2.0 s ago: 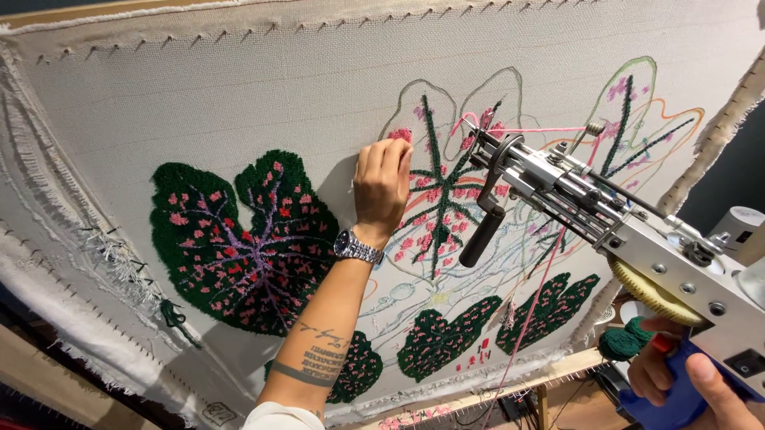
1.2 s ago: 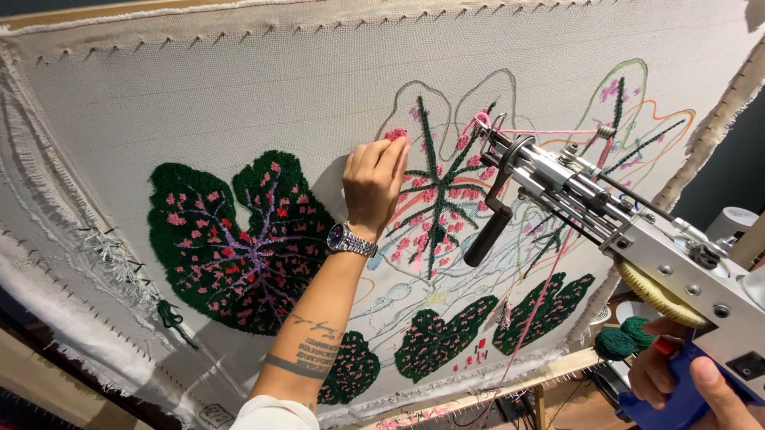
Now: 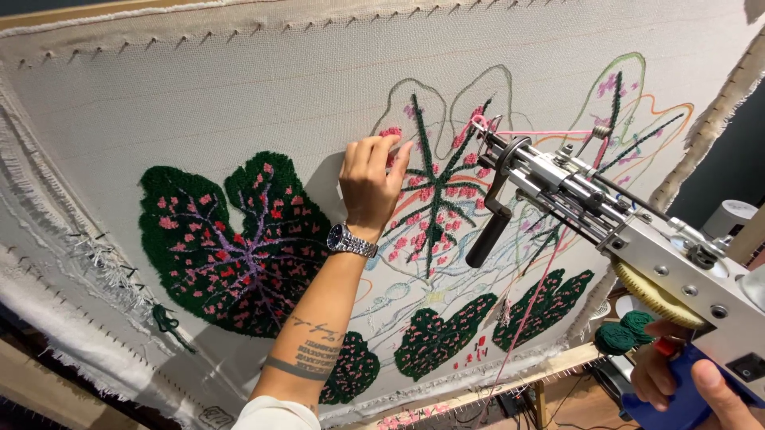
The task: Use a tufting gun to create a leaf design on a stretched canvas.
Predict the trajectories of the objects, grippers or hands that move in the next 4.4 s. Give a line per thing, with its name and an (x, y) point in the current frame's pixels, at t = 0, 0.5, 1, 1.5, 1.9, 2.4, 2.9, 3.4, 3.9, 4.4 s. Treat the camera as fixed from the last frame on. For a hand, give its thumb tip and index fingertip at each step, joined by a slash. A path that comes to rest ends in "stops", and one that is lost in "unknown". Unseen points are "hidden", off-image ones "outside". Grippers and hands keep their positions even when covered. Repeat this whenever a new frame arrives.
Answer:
silver and blue tufting gun: (663, 260) (663, 264) (647, 270) (617, 267) (585, 273) (574, 281) (576, 284) (576, 290) (579, 298) (580, 301)
left hand: (409, 145)/(396, 140) (416, 166)/(409, 162) (407, 154)/(400, 151) (473, 242)/(467, 223) (475, 276)/(481, 261) (463, 276)/(465, 287) (465, 281)/(475, 286) (465, 285)/(476, 291) (465, 291)/(469, 299) (463, 293)/(471, 298)
right hand: (696, 358)/(654, 337) (699, 366)/(655, 339) (689, 368)/(647, 340) (666, 352)/(639, 317) (617, 346)/(602, 332) (604, 352)/(585, 332) (611, 357)/(590, 345) (616, 363)/(595, 345) (613, 373)/(593, 357) (615, 373)/(593, 356)

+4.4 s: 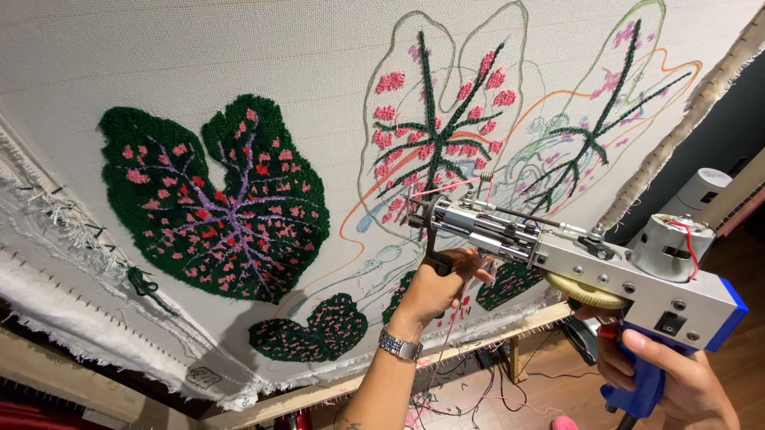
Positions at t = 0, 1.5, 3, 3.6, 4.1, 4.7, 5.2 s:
silver and blue tufting gun: (598, 265) (632, 252) (609, 139) (598, 132) (648, 153) (674, 179) (664, 191)
left hand: (476, 258)/(484, 263) (505, 250)/(504, 243) (483, 147)/(475, 143) (478, 137)/(470, 120) (511, 160)/(515, 149) (416, 72)/(411, 63) (497, 188)/(487, 163)
right hand: (628, 335)/(602, 319) (655, 322)/(636, 320) (617, 217)/(613, 197) (600, 206)/(602, 190) (659, 244)/(650, 229) (691, 269)/(673, 265) (679, 281)/(664, 254)

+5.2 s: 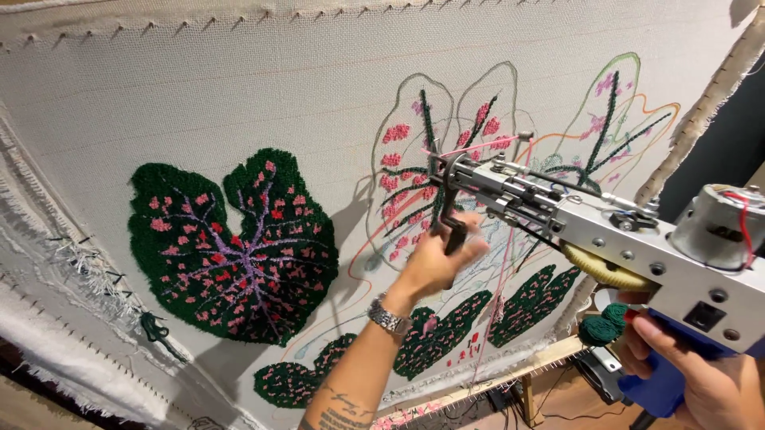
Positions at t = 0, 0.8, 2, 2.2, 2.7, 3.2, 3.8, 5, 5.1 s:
silver and blue tufting gun: (624, 242) (616, 245) (544, 220) (540, 217) (542, 215) (545, 205) (551, 207) (627, 245) (630, 247)
left hand: (478, 239)/(468, 214) (499, 238)/(504, 241) (464, 203)/(463, 200) (460, 200)/(458, 199) (461, 200)/(453, 205) (463, 194)/(463, 196) (473, 196)/(472, 186) (521, 237)/(522, 235) (522, 242)/(521, 238)
right hand: (645, 325)/(632, 298) (634, 314)/(620, 303) (544, 267)/(546, 265) (539, 263)/(541, 264) (540, 265)/(543, 259) (544, 256)/(547, 248) (552, 258)/(545, 249) (655, 318)/(629, 307) (662, 319)/(633, 308)

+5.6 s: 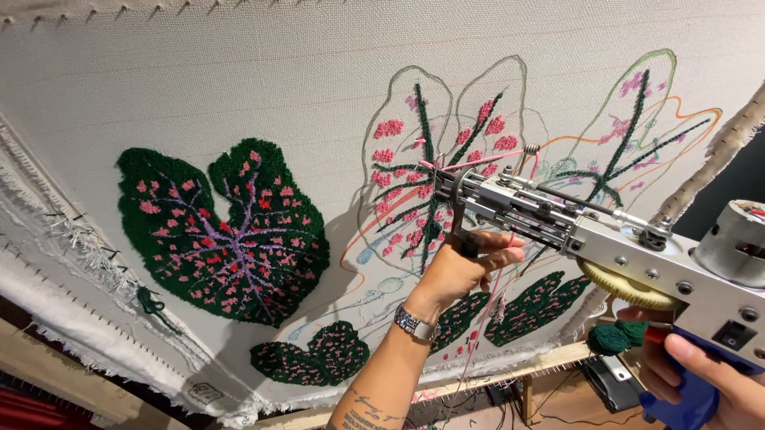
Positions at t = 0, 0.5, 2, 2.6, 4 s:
silver and blue tufting gun: (633, 257) (624, 247) (594, 230) (540, 217) (563, 202)
left hand: (518, 257)/(518, 247) (510, 250)/(508, 245) (480, 227)/(477, 209) (465, 199)/(462, 192) (471, 192)/(465, 177)
right hand: (669, 339)/(638, 327) (661, 333)/(629, 315) (608, 298)/(589, 287) (531, 277)/(534, 256) (564, 272)/(562, 261)

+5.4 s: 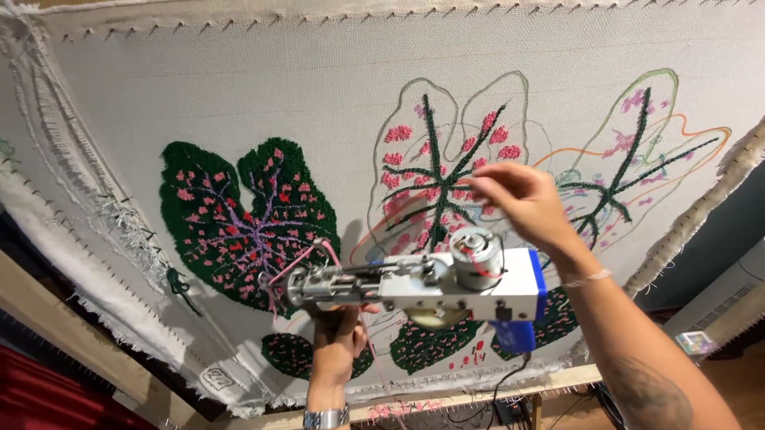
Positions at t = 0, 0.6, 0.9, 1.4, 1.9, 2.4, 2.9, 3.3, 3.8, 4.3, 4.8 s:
silver and blue tufting gun: (436, 287) (409, 304) (403, 299) (400, 297) (398, 300) (401, 289) (480, 273) (537, 278) (588, 245) (583, 239) (562, 231)
left hand: (352, 305)/(370, 309) (332, 306)/(341, 305) (327, 303)/(338, 303) (322, 308)/(333, 308) (321, 307)/(331, 304) (322, 299)/(337, 303) (383, 276)/(392, 275) (433, 270)/(440, 268) (476, 220)/(479, 219) (475, 216)/(480, 218) (467, 208)/(475, 211)
right hand: (487, 180)/(472, 177) (415, 157)/(418, 152) (404, 173)/(413, 170) (398, 156)/(405, 153) (407, 162)/(416, 167) (441, 206)/(431, 218) (506, 328)/(507, 317) (571, 347)/(563, 336) (589, 314)/(584, 305) (580, 306)/(585, 297) (556, 294)/(563, 284)

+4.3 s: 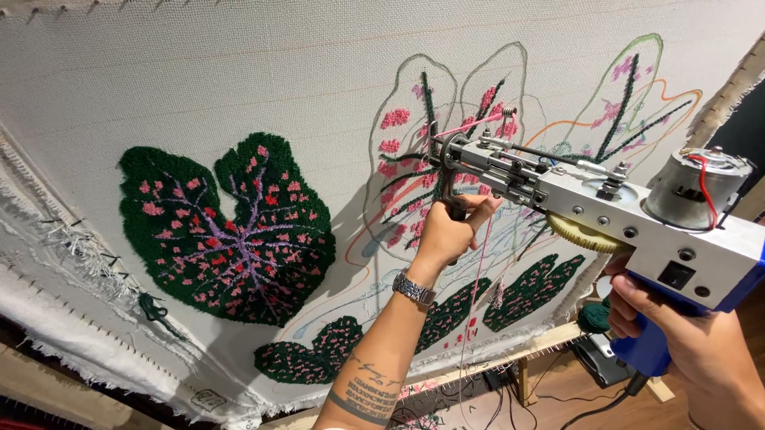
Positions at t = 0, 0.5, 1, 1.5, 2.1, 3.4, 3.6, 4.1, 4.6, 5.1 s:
silver and blue tufting gun: (612, 215) (591, 209) (553, 200) (567, 194) (617, 203) (598, 199) (583, 201) (575, 195) (585, 194) (628, 211)
left hand: (496, 202)/(495, 202) (483, 194)/(489, 196) (467, 184)/(470, 182) (477, 178)/(479, 180) (509, 196)/(511, 198) (503, 211)/(500, 206) (497, 201)/(496, 195) (491, 187)/(492, 184) (500, 188)/(503, 178) (525, 210)/(508, 214)
right hand: (618, 281)/(618, 271) (599, 273)/(600, 263) (555, 259)/(554, 255) (570, 255)/(573, 251) (624, 275)/(613, 256) (608, 267)/(601, 256) (594, 264)/(588, 250) (587, 256)/(590, 254) (597, 258)/(595, 245) (644, 286)/(645, 284)

